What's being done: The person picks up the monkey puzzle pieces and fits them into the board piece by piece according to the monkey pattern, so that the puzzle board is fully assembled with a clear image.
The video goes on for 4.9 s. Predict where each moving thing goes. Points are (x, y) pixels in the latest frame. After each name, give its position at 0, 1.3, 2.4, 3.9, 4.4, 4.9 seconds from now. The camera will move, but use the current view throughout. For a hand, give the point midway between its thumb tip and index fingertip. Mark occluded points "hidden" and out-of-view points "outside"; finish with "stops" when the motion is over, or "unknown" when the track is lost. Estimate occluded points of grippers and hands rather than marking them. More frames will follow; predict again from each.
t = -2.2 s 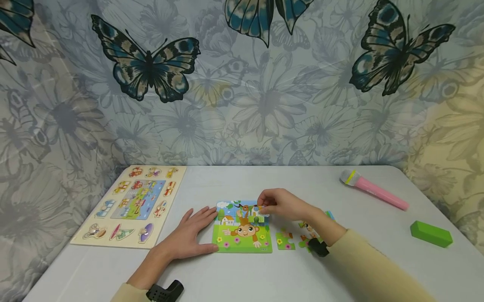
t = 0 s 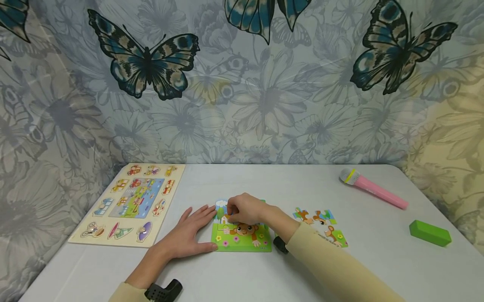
right hand: (235, 220) (238, 214) (277, 196) (306, 217) (307, 214) (308, 208)

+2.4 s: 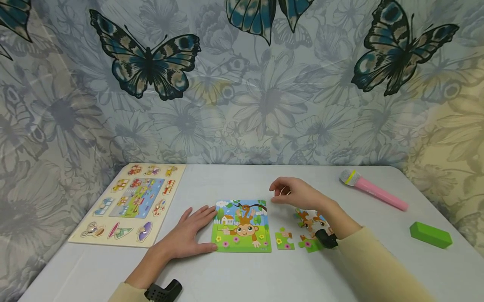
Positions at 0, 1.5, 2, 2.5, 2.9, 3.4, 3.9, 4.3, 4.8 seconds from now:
puzzle piece with monkey body and face: (304, 218) (304, 218) (304, 217) (307, 215) (301, 213) (276, 215) (251, 220) (245, 222) (244, 222)
right hand: (278, 197) (306, 218) (307, 215) (308, 209) (303, 204) (279, 206) (256, 212) (249, 214) (247, 216)

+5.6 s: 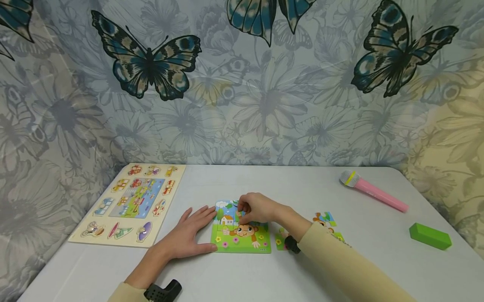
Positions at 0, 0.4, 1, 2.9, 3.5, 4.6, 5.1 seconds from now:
right hand: (245, 218) (245, 219) (246, 220) (308, 201) (327, 208) (326, 220) (326, 219)

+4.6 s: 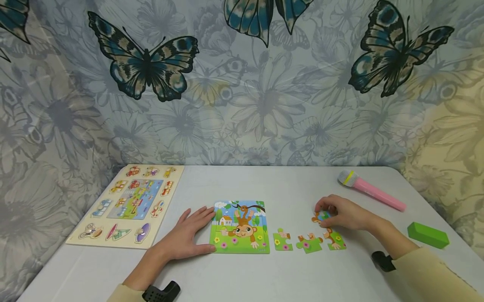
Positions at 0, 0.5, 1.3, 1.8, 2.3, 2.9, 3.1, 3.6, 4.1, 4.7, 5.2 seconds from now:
puzzle piece with monkey eye and sky: (323, 218) (323, 217) (324, 220) (318, 216) (294, 215) (266, 219) (260, 221) (255, 218) (255, 222) stops
right hand: (324, 220) (325, 218) (327, 216) (323, 210) (299, 210) (272, 212) (266, 215) (258, 218) (257, 221) (257, 224) (257, 226)

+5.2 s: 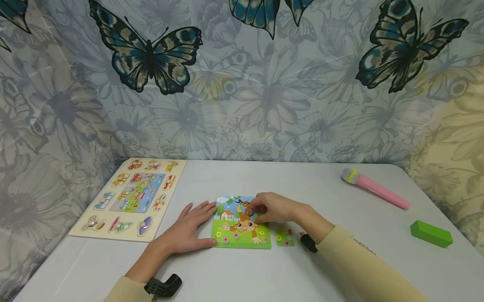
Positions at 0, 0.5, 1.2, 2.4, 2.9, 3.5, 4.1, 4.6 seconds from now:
green puzzle piece with yellow and pink flowers: (284, 237) (284, 237) (284, 237) (284, 237) (284, 237) (284, 237) (282, 228) (260, 226)
right hand: (259, 222) (260, 223) (272, 208) (290, 230) (288, 235) (291, 230) (290, 221) (267, 218)

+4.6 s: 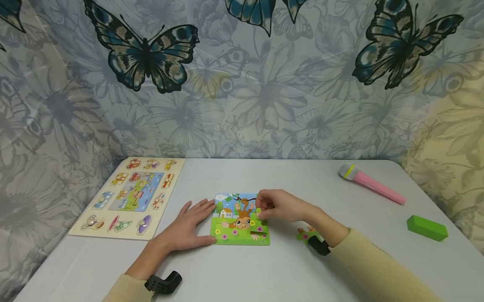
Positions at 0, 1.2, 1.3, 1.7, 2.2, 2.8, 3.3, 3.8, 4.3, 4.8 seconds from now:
green puzzle piece with yellow and pink flowers: (259, 223) (224, 228) stops
right hand: (265, 215) (230, 223) (230, 224) (229, 226) (231, 228) (232, 227) (235, 227) (234, 228) (231, 226) (231, 226)

